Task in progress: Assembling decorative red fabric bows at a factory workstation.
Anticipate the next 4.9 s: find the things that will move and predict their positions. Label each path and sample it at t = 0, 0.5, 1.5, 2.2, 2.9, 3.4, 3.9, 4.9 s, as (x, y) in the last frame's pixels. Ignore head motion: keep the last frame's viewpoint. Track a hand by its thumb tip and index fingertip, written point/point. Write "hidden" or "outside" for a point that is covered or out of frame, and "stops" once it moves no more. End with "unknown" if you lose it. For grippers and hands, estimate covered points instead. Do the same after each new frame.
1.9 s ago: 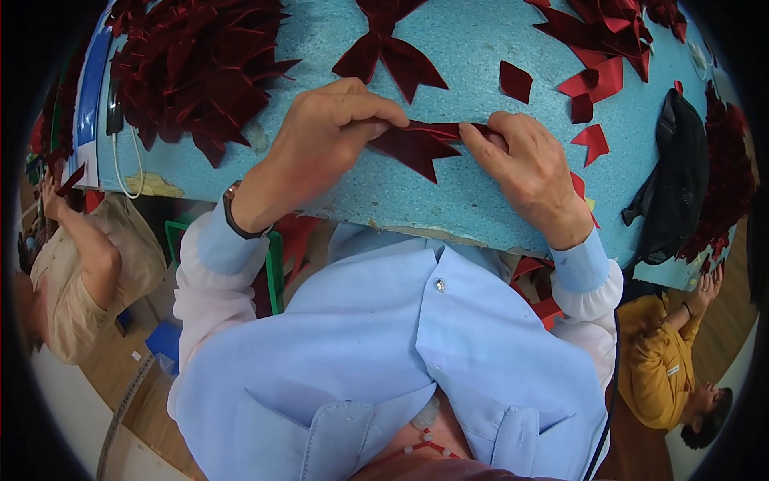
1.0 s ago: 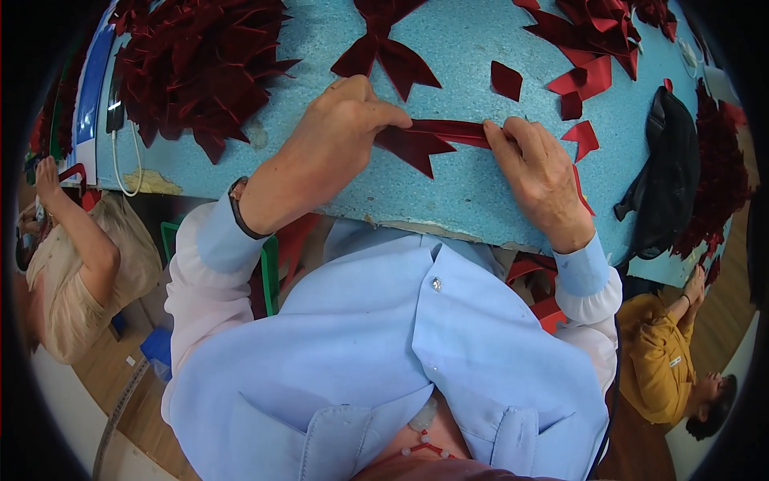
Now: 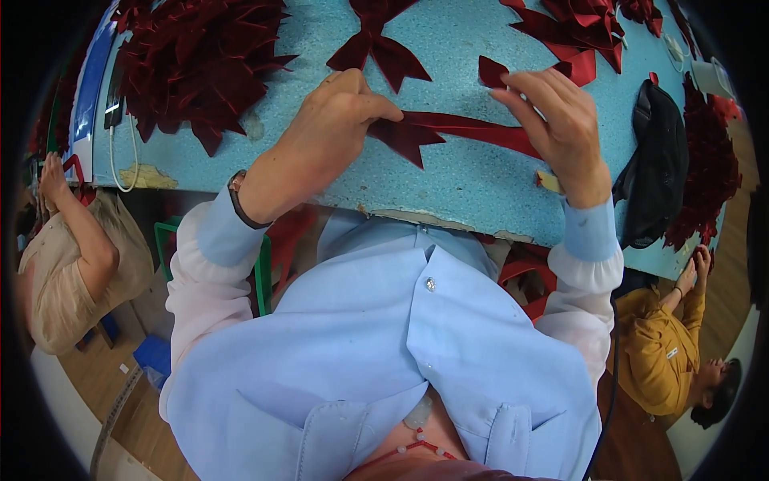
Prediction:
dark red velvet ribbon with notched ends: (421, 127) (393, 114) (417, 87) (423, 98) (418, 167) (401, 232) (381, 309) (362, 295)
left hand: (363, 117)/(392, 114) (359, 104)/(381, 95) (376, 88)/(400, 76) (392, 95)/(403, 61) (383, 166)/(399, 152) (370, 227)/(388, 205) (366, 318)/(382, 288) (350, 293)/(356, 272)
right hand: (499, 104)/(505, 85) (403, 92)/(399, 78) (424, 82)/(426, 69) (437, 91)/(442, 87) (432, 160)/(424, 154) (416, 220)/(415, 209) (395, 295)/(401, 284) (378, 299)/(378, 281)

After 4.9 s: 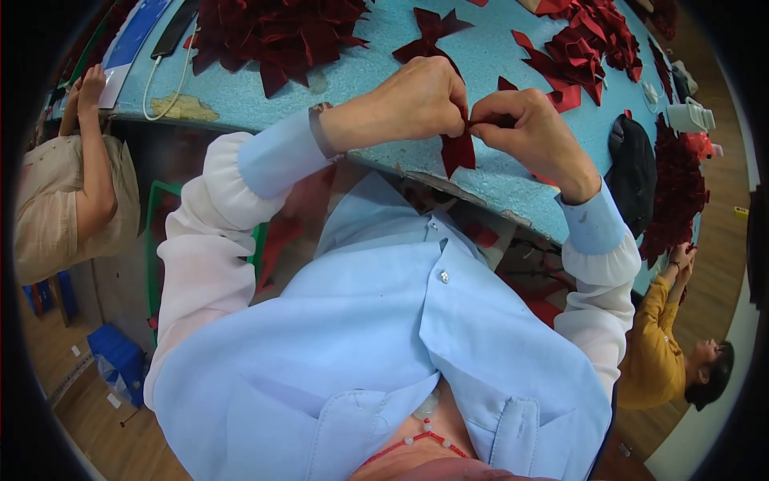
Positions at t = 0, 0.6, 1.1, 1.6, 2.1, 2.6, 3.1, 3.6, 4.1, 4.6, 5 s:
dark red velvet ribbon with notched ends: (460, 138) (472, 85) (495, 76) (542, 78) (555, 80) (533, 102) (495, 135) (491, 134) (495, 126) (491, 98) (500, 71)
left hand: (455, 130)/(458, 123) (474, 79)/(474, 81) (498, 69)/(502, 74) (542, 41)/(539, 34) (556, 51)/(555, 44) (538, 76)/(539, 71) (492, 124)/(502, 111) (485, 135)/(499, 124) (491, 118)/(497, 111) (483, 89)/(490, 75) (500, 63)/(505, 66)
right hand: (477, 135)/(476, 127) (486, 101)/(488, 85) (504, 108)/(504, 82) (539, 105)/(543, 87) (526, 102)/(516, 88) (511, 79)/(532, 65) (510, 127)/(501, 99) (513, 134)/(509, 128) (516, 127)/(518, 123) (512, 102)/(516, 94) (510, 93)/(513, 72)

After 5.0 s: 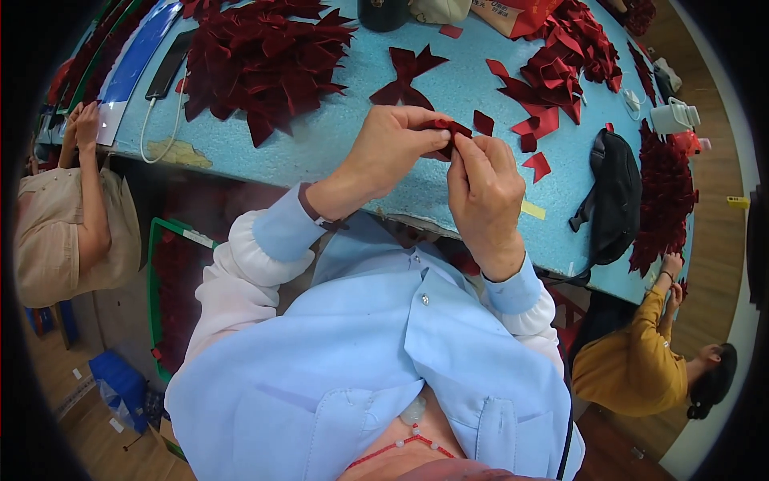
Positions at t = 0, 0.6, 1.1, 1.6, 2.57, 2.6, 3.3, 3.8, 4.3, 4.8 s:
dark red velvet ribbon with notched ends: (451, 135) (468, 136) (471, 189) (459, 184) (517, 159) (519, 161) (514, 174) (515, 170) (521, 170) (521, 165)
left hand: (450, 127)/(457, 127) (460, 113)/(461, 99) (480, 157)/(481, 130) (481, 148)/(472, 142) (513, 164)/(510, 147) (517, 165)/(513, 149) (509, 174)/(503, 170) (512, 172)/(506, 168) (520, 174)/(515, 168) (516, 171)/(512, 164)
right hand: (462, 154)/(462, 135) (453, 190)/(455, 170) (488, 174)/(487, 156) (473, 171)/(471, 152) (520, 159)/(518, 147) (521, 159)/(520, 147) (514, 191)/(511, 159) (512, 180)/(510, 153) (518, 178)/(514, 152) (522, 171)/(515, 146)

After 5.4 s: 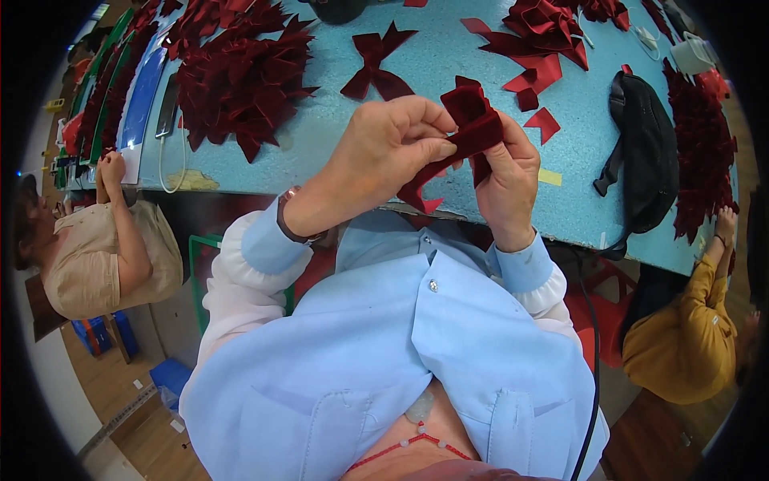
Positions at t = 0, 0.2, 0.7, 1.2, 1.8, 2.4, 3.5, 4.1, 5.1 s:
dark red velvet ribbon with notched ends: (472, 132) (478, 135) (472, 145) (490, 145) (449, 76) (452, 199) (460, 125) (466, 127) (468, 141)
left hand: (451, 150)/(454, 131) (455, 157)/(462, 142) (446, 168)/(452, 163) (470, 130)/(494, 124) (420, 117)/(431, 77) (430, 225)/(435, 207) (449, 134)/(453, 113) (458, 144)/(462, 124) (457, 144)/(457, 115)
right hand: (489, 131)/(477, 104) (496, 136)/(483, 109) (485, 145)/(474, 119) (493, 145)/(479, 128) (462, 96)/(450, 67) (460, 204)/(450, 178) (464, 126)/(457, 112) (475, 131)/(468, 115) (472, 147)/(459, 134)

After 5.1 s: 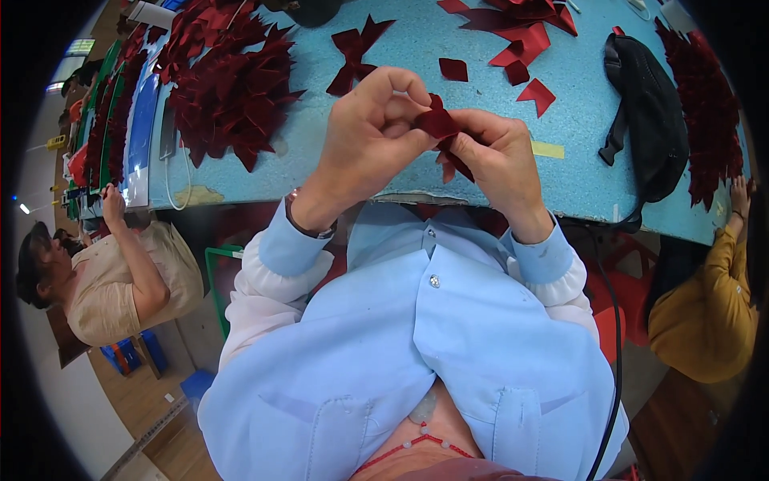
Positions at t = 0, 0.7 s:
dark red velvet ribbon with notched ends: (439, 126) (414, 116)
left hand: (427, 131)/(419, 101) (411, 118)/(389, 83)

